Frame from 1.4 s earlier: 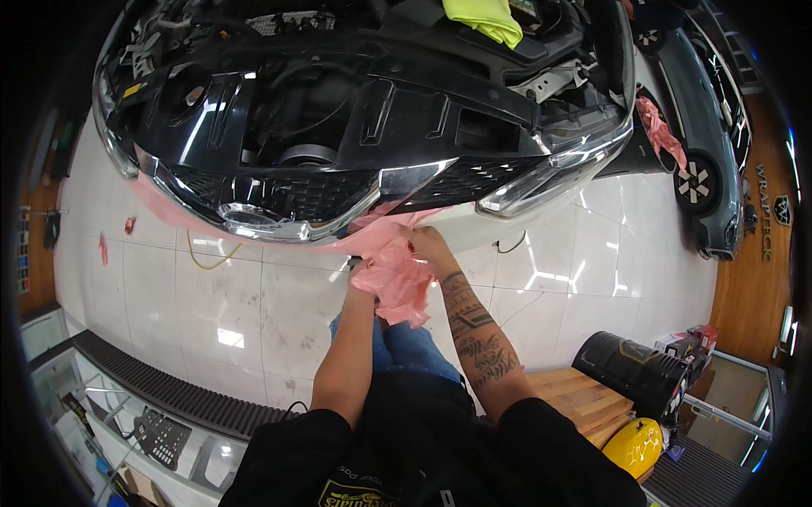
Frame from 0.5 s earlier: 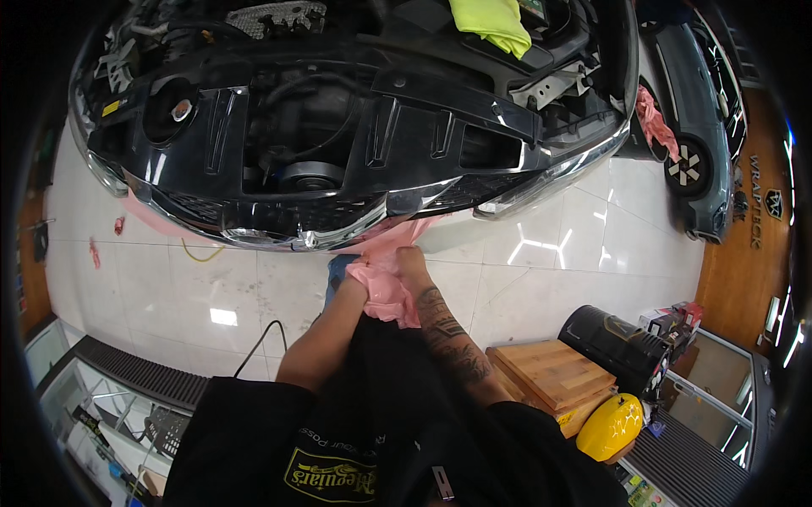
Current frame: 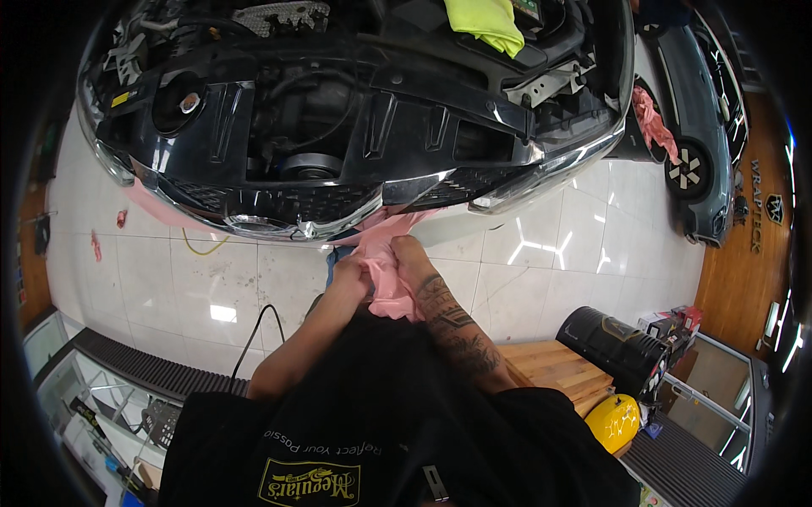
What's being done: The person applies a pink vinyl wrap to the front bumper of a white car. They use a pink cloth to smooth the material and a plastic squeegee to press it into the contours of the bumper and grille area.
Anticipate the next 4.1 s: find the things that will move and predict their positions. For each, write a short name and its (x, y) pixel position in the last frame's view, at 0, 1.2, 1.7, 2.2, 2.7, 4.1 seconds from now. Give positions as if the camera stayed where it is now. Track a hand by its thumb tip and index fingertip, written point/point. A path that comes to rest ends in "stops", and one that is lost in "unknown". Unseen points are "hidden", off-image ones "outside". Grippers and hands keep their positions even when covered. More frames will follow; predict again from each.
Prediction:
pink vinyl wrap film: (384, 269) (414, 259) (410, 259) (417, 260) (418, 260) (405, 253)
left hand: (362, 251)/(369, 248) (394, 227)/(402, 216) (389, 220)/(399, 220) (389, 224)/(400, 220) (393, 223)/(407, 218) (376, 197)/(379, 199)
right hand: (390, 245)/(388, 250) (412, 238)/(401, 250) (421, 235)/(404, 243) (424, 243)/(408, 246) (420, 248)/(412, 245) (525, 278)/(511, 269)

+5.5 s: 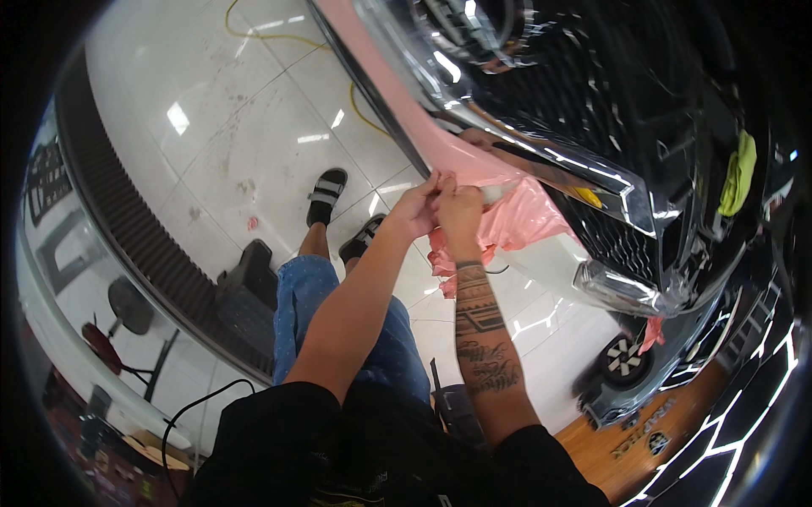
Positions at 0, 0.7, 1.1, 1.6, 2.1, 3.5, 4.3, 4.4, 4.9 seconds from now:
pink vinyl wrap film: (501, 203) (507, 203) (506, 197) (509, 196) (496, 200) (492, 203) (489, 200) (489, 196) (478, 218)
left hand: (428, 172)/(440, 183) (446, 183)/(466, 194) (454, 183)/(454, 191) (454, 212)/(445, 207) (453, 198)/(452, 196) (451, 190)/(444, 183) (425, 187)/(422, 183) (419, 187)/(414, 184) (415, 192)/(406, 192)
right hand: (445, 175)/(438, 200) (460, 185)/(454, 210) (465, 185)/(458, 212) (462, 200)/(470, 221) (432, 238)/(434, 245) (436, 231)/(433, 236) (434, 180)/(424, 188) (439, 172)/(426, 174) (439, 188)/(432, 188)

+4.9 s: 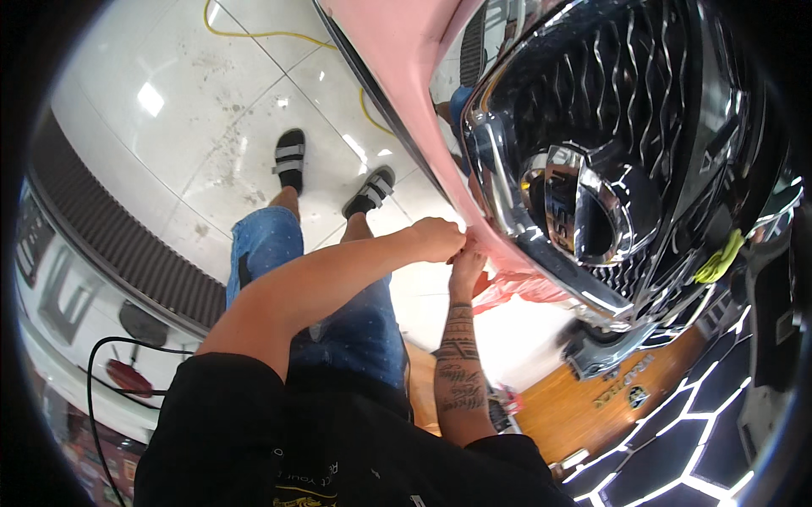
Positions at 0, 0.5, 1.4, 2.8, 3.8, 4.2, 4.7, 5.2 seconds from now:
pink vinyl wrap film: (502, 269) (504, 265) (538, 283) (546, 361) (555, 370) (532, 344) (527, 338) (517, 320)
left hand: (454, 250)/(444, 247) (460, 227)/(463, 231) (457, 239)/(457, 250) (613, 289)/(623, 310) (628, 265)/(625, 295) (625, 271)/(622, 305) (623, 271)/(623, 305) unknown
right hand: (468, 235)/(460, 230) (456, 233)/(443, 239) (456, 248)/(443, 258) (511, 240)/(508, 231) (507, 248)/(500, 231) (492, 241)/(477, 254) (465, 185)/(471, 223) (460, 197)/(464, 201)

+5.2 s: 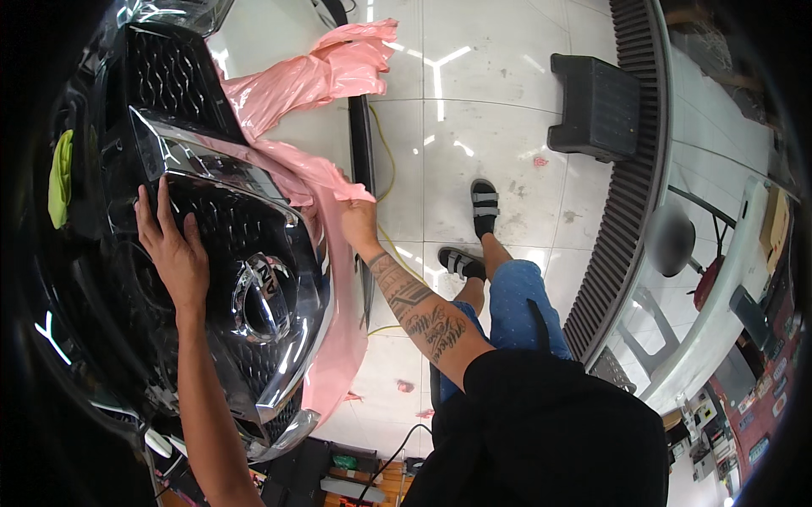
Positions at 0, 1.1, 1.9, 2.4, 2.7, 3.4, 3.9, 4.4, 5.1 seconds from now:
pink vinyl wrap film: (304, 165) (295, 206) (317, 167) (301, 203) (288, 221) (274, 253) (274, 253) (274, 253) (264, 148)
right hand: (339, 192)/(337, 178) (340, 200)/(337, 196) (341, 211)/(341, 196) (349, 214)/(348, 212) (351, 211)/(354, 215) (376, 216)/(381, 183) (556, 218)/(560, 221) (392, 283)/(384, 265) (253, 88)/(267, 61)

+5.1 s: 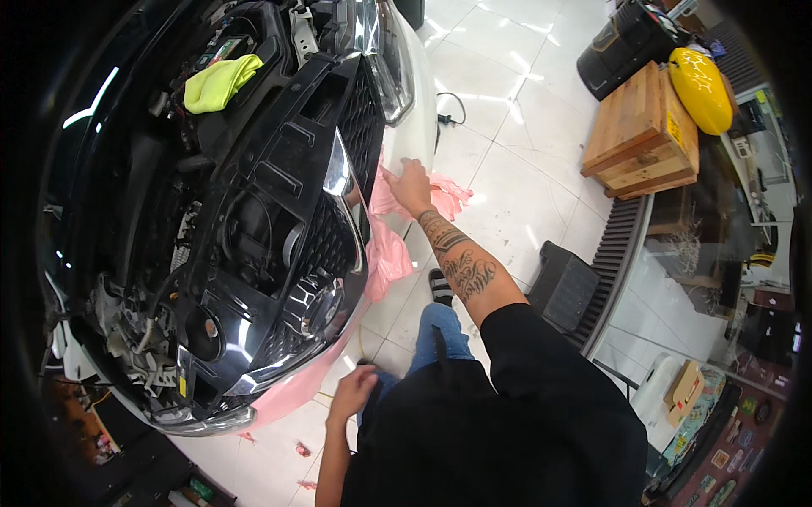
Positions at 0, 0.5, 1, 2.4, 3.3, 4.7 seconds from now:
pink vinyl wrap film: (387, 222) (390, 221) (401, 229) (413, 190) (413, 190) hidden
left hand: (372, 378)/(371, 370) (386, 301)/(386, 291) (378, 222)/(377, 218) (340, 111)/(340, 111) (334, 110)/(332, 119) (407, 182)/(412, 176)
right hand: (387, 174)/(403, 163) (377, 173)/(390, 177) (387, 181)/(393, 188) (413, 111)/(415, 118) (385, 57)/(382, 61) (330, 17)/(327, 20)

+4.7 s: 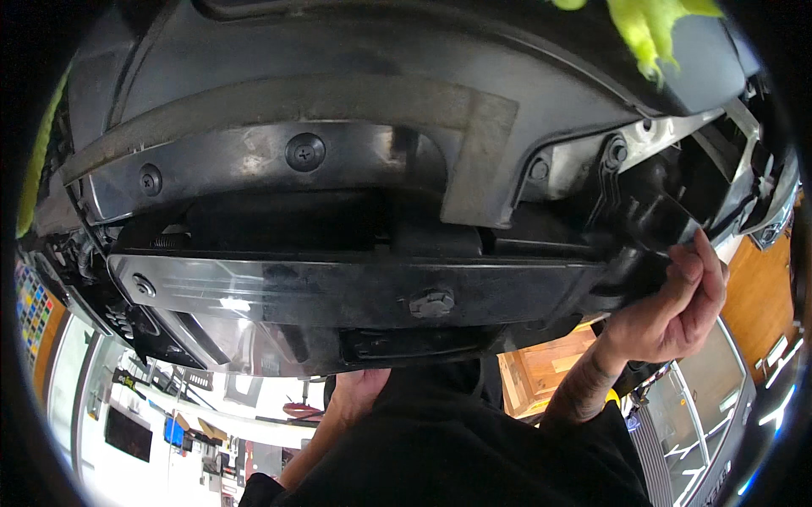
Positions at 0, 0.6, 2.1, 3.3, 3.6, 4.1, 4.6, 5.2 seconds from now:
pink vinyl wrap film: hidden hidden (335, 294) (333, 259) (336, 281) (324, 298) (343, 289) (327, 278)
slim metal utility knife: hidden hidden hidden hidden (580, 437) (424, 424) (423, 370) (344, 318)
left hand: (355, 333)/(368, 321) (349, 324)/(358, 311) (326, 285)/(332, 277) (306, 245)/(312, 235) (310, 266)/(315, 254) (314, 284)/(317, 269) (315, 287)/(316, 257) (321, 278)/(333, 267)
right hand: (700, 261)/(701, 231) (698, 245)/(700, 217) outside outside (581, 447)/(581, 439) (443, 431)/(428, 425) (429, 376)/(421, 369) (359, 331)/(370, 320)

